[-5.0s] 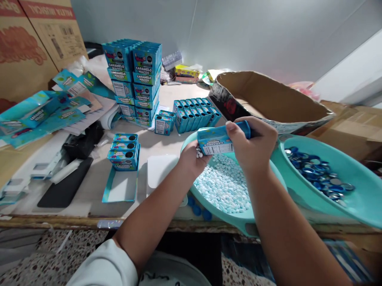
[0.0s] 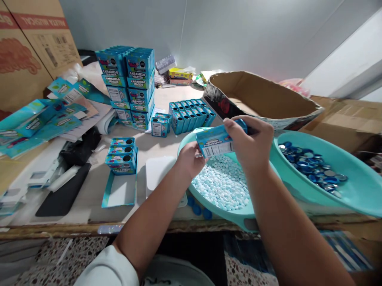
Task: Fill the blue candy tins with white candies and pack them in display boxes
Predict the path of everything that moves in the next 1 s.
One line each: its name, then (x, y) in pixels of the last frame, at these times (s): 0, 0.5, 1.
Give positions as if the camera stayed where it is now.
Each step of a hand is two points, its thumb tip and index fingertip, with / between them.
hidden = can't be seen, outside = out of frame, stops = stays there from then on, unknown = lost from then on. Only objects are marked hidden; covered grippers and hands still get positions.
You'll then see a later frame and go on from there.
left hand: (204, 142)/(205, 135) (196, 136)/(214, 137) (195, 135)/(212, 138)

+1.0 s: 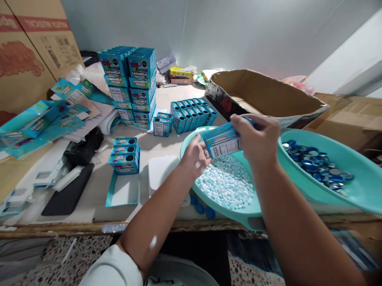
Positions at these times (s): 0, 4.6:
blue candy tin: (224, 139) (158, 155)
left hand: (197, 135)/(215, 137) (36, 133)/(74, 129)
right hand: (226, 117)/(235, 130) (172, 142)/(173, 147)

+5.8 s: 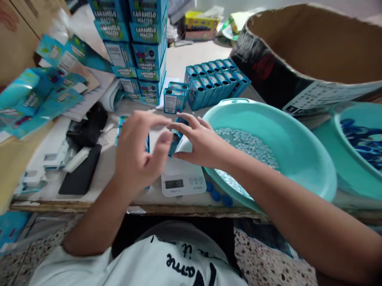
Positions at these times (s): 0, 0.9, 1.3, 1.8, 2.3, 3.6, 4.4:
blue candy tin: (175, 141) (227, 106) (226, 107) (206, 97) (183, 138) stops
left hand: (154, 133)/(152, 128) (249, 121)/(223, 104) (244, 119)/(218, 110) (202, 105)/(180, 81) (176, 140)/(187, 108) (181, 151)/(170, 125) (183, 143)/(168, 122)
right hand: (175, 153)/(167, 127) (258, 82)/(234, 95) (273, 66)/(240, 87) (211, 99)/(223, 69) (178, 141)/(181, 98) (203, 106)/(189, 100) (187, 129)/(185, 124)

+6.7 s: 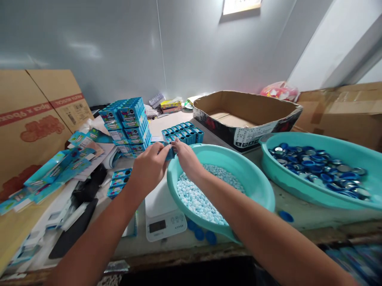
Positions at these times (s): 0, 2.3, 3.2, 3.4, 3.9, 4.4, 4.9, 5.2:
blue candy tin: (171, 151) (155, 184) stops
left hand: (164, 156)/(170, 146) (138, 187)/(139, 170) (135, 182)/(135, 171) (133, 181)/(133, 169) (136, 181)/(136, 172) (138, 182)/(138, 174) (141, 184)/(141, 176) (141, 184)/(141, 175)
right hand: (173, 136)/(172, 146) (161, 167)/(166, 167) (183, 171)/(182, 170) (182, 185)/(181, 181) (183, 186)/(181, 185) (181, 169)/(180, 171) (146, 174)/(144, 174) (146, 176)/(143, 177)

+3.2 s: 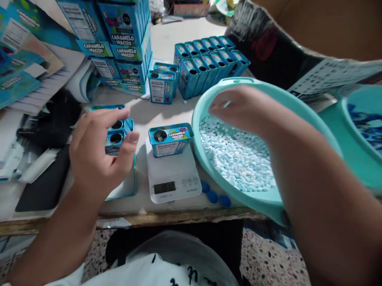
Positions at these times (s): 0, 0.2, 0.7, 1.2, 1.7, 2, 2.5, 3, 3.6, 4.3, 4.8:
left hand: (135, 136)/(133, 113) (130, 132)/(128, 108) (137, 133)/(134, 114) (141, 136)/(140, 120) (147, 140)/(147, 124) (148, 140)/(146, 123) (139, 133)/(139, 120) (122, 120)/(120, 110) (127, 123)/(125, 112) stops
right hand: (208, 121)/(205, 120) (200, 141)/(198, 135) (203, 143)/(200, 141) (208, 118)/(205, 121) (160, 121)/(154, 120) (159, 126)/(152, 126) (217, 77)/(210, 62) (207, 119)/(201, 118) (210, 132)/(201, 130) (209, 134)/(207, 137) (206, 133)/(207, 136)

